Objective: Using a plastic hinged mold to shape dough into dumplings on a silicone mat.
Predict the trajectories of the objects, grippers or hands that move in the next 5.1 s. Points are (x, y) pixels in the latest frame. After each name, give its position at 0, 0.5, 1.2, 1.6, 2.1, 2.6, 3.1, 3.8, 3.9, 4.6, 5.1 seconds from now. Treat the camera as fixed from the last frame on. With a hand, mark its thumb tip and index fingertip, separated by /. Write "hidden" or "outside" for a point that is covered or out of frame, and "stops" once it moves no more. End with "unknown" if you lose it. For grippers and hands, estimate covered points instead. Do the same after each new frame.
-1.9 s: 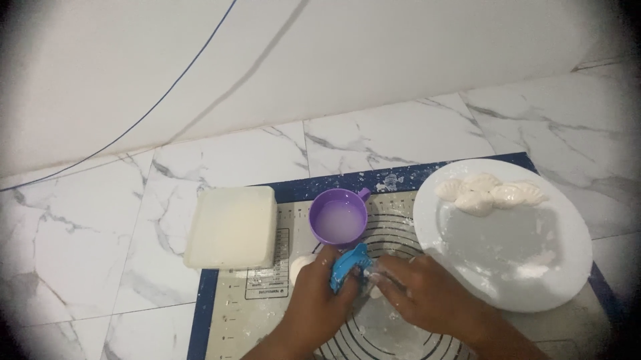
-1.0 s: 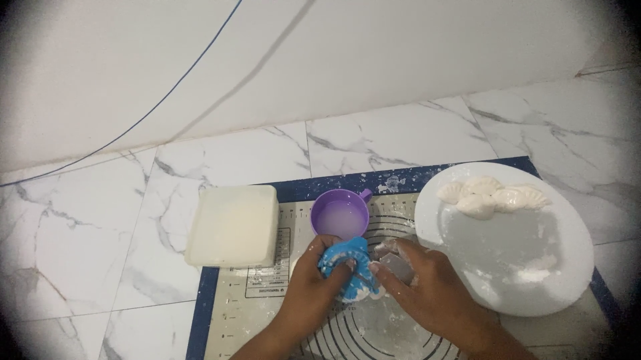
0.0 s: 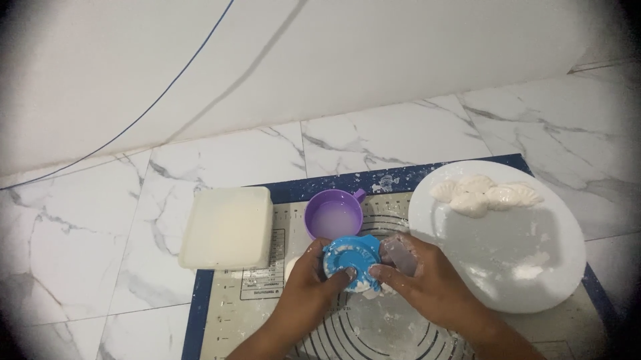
blue plastic dumpling mold: (353, 262) (347, 260) (338, 258) (341, 263) (341, 262) (343, 264) (347, 265) stops
small knife with pale handle: (401, 258) (395, 263) (373, 262) (373, 266) (376, 267) (376, 267) (377, 268) stops
left hand: (346, 277)/(347, 251) (345, 268)/(344, 245) (337, 266)/(344, 251) (342, 272)/(348, 254) (340, 270)/(346, 254) (345, 274)/(349, 252) (347, 284)/(354, 261) (346, 275)/(351, 257) (346, 276)/(350, 255) (351, 279)/(351, 253) (347, 285)/(354, 264)

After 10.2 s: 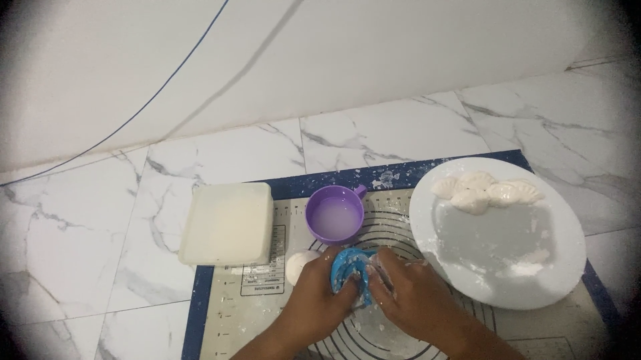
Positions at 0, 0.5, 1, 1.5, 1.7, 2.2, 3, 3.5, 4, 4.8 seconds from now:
left hand: (353, 283)/(358, 269) (354, 283)/(358, 269) (355, 283)/(358, 268) (354, 288)/(362, 268) (355, 285)/(360, 271) (356, 284)/(357, 268) (345, 285)/(356, 253) (344, 267)/(355, 259) (334, 254)/(354, 260) (332, 255)/(348, 268)
right hand: (372, 278)/(376, 270) (371, 287)/(374, 273) (366, 281)/(372, 268) (368, 282)/(372, 270) (366, 286)/(371, 274) (368, 284)/(372, 274) (374, 271)/(377, 258) (376, 276)/(377, 274) (368, 290)/(374, 290) (367, 299)/(358, 291)

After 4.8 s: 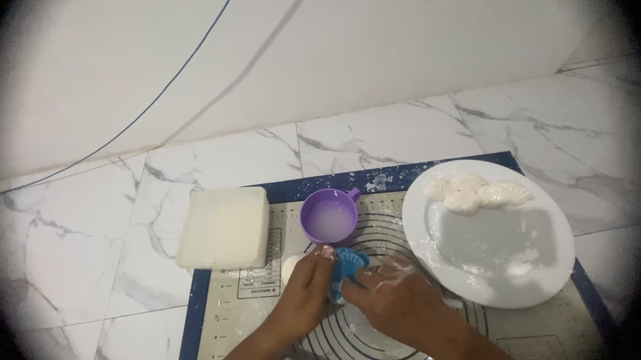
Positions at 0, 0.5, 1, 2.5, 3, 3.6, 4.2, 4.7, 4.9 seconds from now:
blue plastic dumpling mold: (347, 270) (349, 274) (348, 271) (345, 261) (344, 261) (332, 256) (352, 260) (333, 263) (333, 264)
small knife with pale handle: hidden hidden (408, 282) hidden hidden (410, 285) (395, 255) (386, 256) (372, 262)
left hand: (328, 254)/(344, 267) (332, 256)/(348, 270) (328, 255)/(346, 256) (329, 263)/(345, 253) (327, 261)/(343, 253) (306, 249)/(329, 247) (351, 286)/(348, 249) (334, 259)/(338, 251) (332, 259)/(339, 250)
right hand: (363, 297)/(354, 289) (364, 290)/(360, 285) (369, 299)/(363, 294) (361, 284)/(361, 281) (359, 286)/(357, 281) (362, 278)/(371, 277) (375, 263)/(371, 247) (387, 263)/(382, 249) (371, 270)/(368, 252)

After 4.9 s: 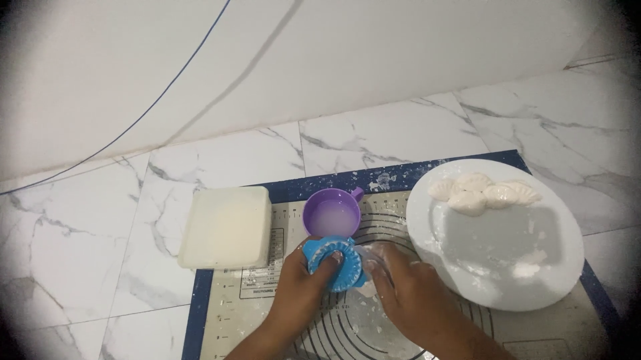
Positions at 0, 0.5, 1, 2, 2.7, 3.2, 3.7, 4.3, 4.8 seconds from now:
blue plastic dumpling mold: (335, 264) (340, 269) (346, 276) (345, 274) (337, 263) (338, 263) (338, 263) (338, 265) (341, 268)
left hand: (334, 259)/(340, 250) (339, 265)/(348, 259) (342, 272)/(350, 263) (343, 272)/(347, 255) (335, 258)/(332, 245) (334, 261)/(333, 241) (335, 265)/(334, 246) (332, 259)/(332, 242) (337, 262)/(336, 245)
right hand: (373, 271)/(370, 252) (379, 280)/(377, 257) (386, 285)/(377, 259) (389, 281)/(376, 262) (382, 277)/(377, 255) (379, 278)/(377, 258) (379, 279)/(377, 268) (383, 280)/(381, 275) (384, 279)/(376, 271)

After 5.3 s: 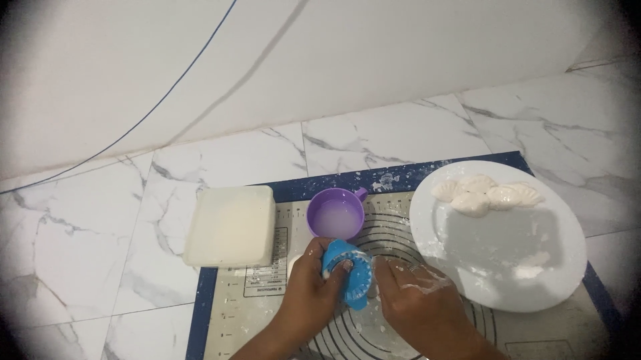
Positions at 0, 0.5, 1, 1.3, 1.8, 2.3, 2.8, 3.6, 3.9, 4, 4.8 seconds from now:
blue plastic dumpling mold: (349, 271) (354, 280) (358, 296) (353, 281) (342, 256) (350, 271) (350, 278) (347, 267) stops
small knife with pale handle: (375, 270) (388, 275) (401, 281) (375, 264) (374, 266) hidden hidden (364, 269) (358, 262) (361, 268) (363, 259)
left hand: (345, 267)/(346, 253) (350, 274)/(354, 261) (354, 295)/(364, 273) (351, 288)/(360, 261) (340, 258)/(336, 232) (347, 274)/(347, 250) (345, 283)/(350, 255) (346, 279)/(349, 247) (355, 287)/(349, 248) (351, 285)/(347, 246) (352, 282)/(345, 246)
right hand: (392, 288)/(382, 256) (388, 286)/(377, 261) (379, 293)/(366, 274) (383, 278)/(372, 262) (384, 274)/(382, 255) (386, 281)/(375, 256) (385, 280)/(373, 257) (383, 279)/(370, 264) (376, 280)/(365, 260) (373, 283)/(362, 264) (384, 271)/(371, 253)

